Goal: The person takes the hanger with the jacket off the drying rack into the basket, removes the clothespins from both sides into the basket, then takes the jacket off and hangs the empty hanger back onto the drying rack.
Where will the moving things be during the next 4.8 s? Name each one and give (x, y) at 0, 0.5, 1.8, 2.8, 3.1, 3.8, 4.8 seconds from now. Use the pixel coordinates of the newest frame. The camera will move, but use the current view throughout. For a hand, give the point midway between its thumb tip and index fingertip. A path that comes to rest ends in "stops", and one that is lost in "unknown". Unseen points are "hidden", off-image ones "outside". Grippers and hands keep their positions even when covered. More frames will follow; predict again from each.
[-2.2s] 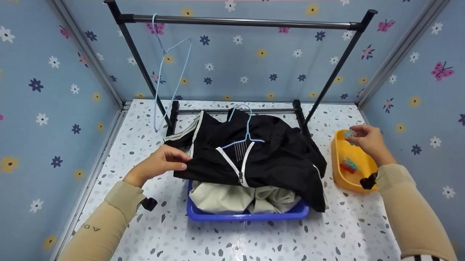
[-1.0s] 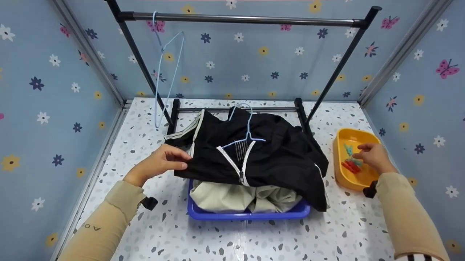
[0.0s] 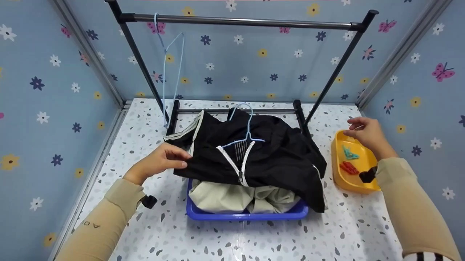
light blue wire hanger: (248, 139) (248, 139) (248, 139) (248, 139) (249, 139) (250, 140) (258, 133)
left hand: (185, 160) (185, 160) (185, 159) (185, 158) (186, 159) (187, 159) (197, 141)
right hand: (339, 124) (331, 116) (295, 110) (256, 117) (247, 123) (241, 133) (253, 126)

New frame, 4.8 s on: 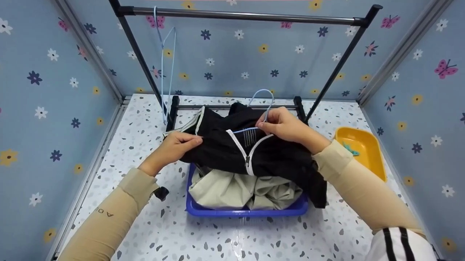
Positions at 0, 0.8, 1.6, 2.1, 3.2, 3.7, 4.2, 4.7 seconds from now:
light blue wire hanger: (259, 129) (275, 121) (272, 108) (269, 103) (279, 65) (294, 50) (299, 65) (308, 60)
left hand: (197, 137) (193, 138) (197, 148) (198, 153) (205, 161) stops
right hand: (254, 123) (270, 117) (272, 100) (268, 92) (284, 57) (299, 38) (298, 53) (309, 47)

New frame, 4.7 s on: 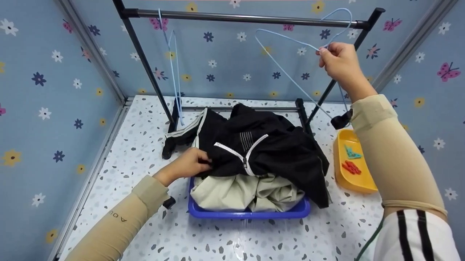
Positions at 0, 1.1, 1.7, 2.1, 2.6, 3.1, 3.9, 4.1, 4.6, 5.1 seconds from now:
light blue wire hanger: (311, 62) (323, 67) (329, 69) (326, 72) stops
left hand: (206, 164) (207, 164) (199, 146) (192, 142) (187, 134) (190, 129) (194, 133) (193, 130) (196, 135) (213, 166)
right hand: (312, 49) (323, 54) (329, 56) (332, 64) (345, 88) (319, 118) (302, 139) (299, 137) (299, 127) (276, 138)

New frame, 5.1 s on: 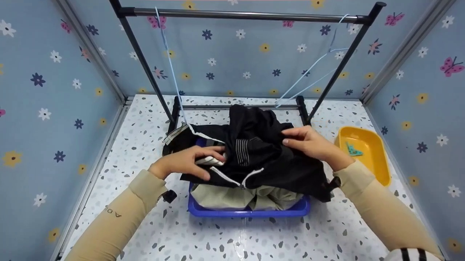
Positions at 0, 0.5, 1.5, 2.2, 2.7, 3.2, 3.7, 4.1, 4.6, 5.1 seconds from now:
left hand: (213, 165) (222, 174) (223, 157) (226, 173) (229, 183) (215, 151) (189, 126) (194, 123) (202, 125) (192, 126)
right hand: (276, 136) (263, 165) (262, 147) (257, 172) (255, 184) (265, 148) (292, 123) (288, 129) stops

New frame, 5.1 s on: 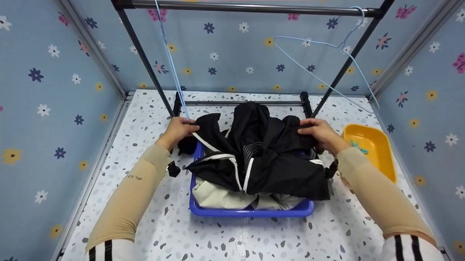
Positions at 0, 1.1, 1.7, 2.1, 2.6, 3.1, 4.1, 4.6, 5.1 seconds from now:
left hand: (194, 123) (191, 125) (187, 126) (200, 140) (231, 165) (232, 182) (247, 172) (249, 174) (249, 175)
right hand: (291, 124) (294, 129) (295, 111) (282, 120) (263, 159) (263, 182) (265, 167) (281, 107) (270, 115)

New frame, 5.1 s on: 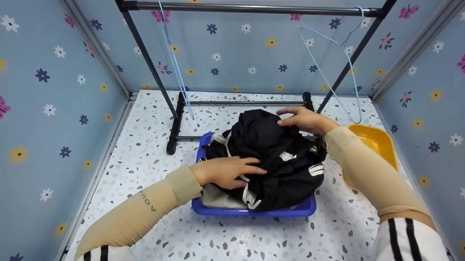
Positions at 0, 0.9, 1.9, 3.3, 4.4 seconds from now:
black jacket with white trim: (266, 159) (263, 169) (267, 177) (261, 180) (259, 174)
left hand: (251, 174) (242, 153) (237, 182) (236, 176) (232, 164)
right hand: (272, 115) (271, 177) (291, 130) (260, 179) (262, 172)

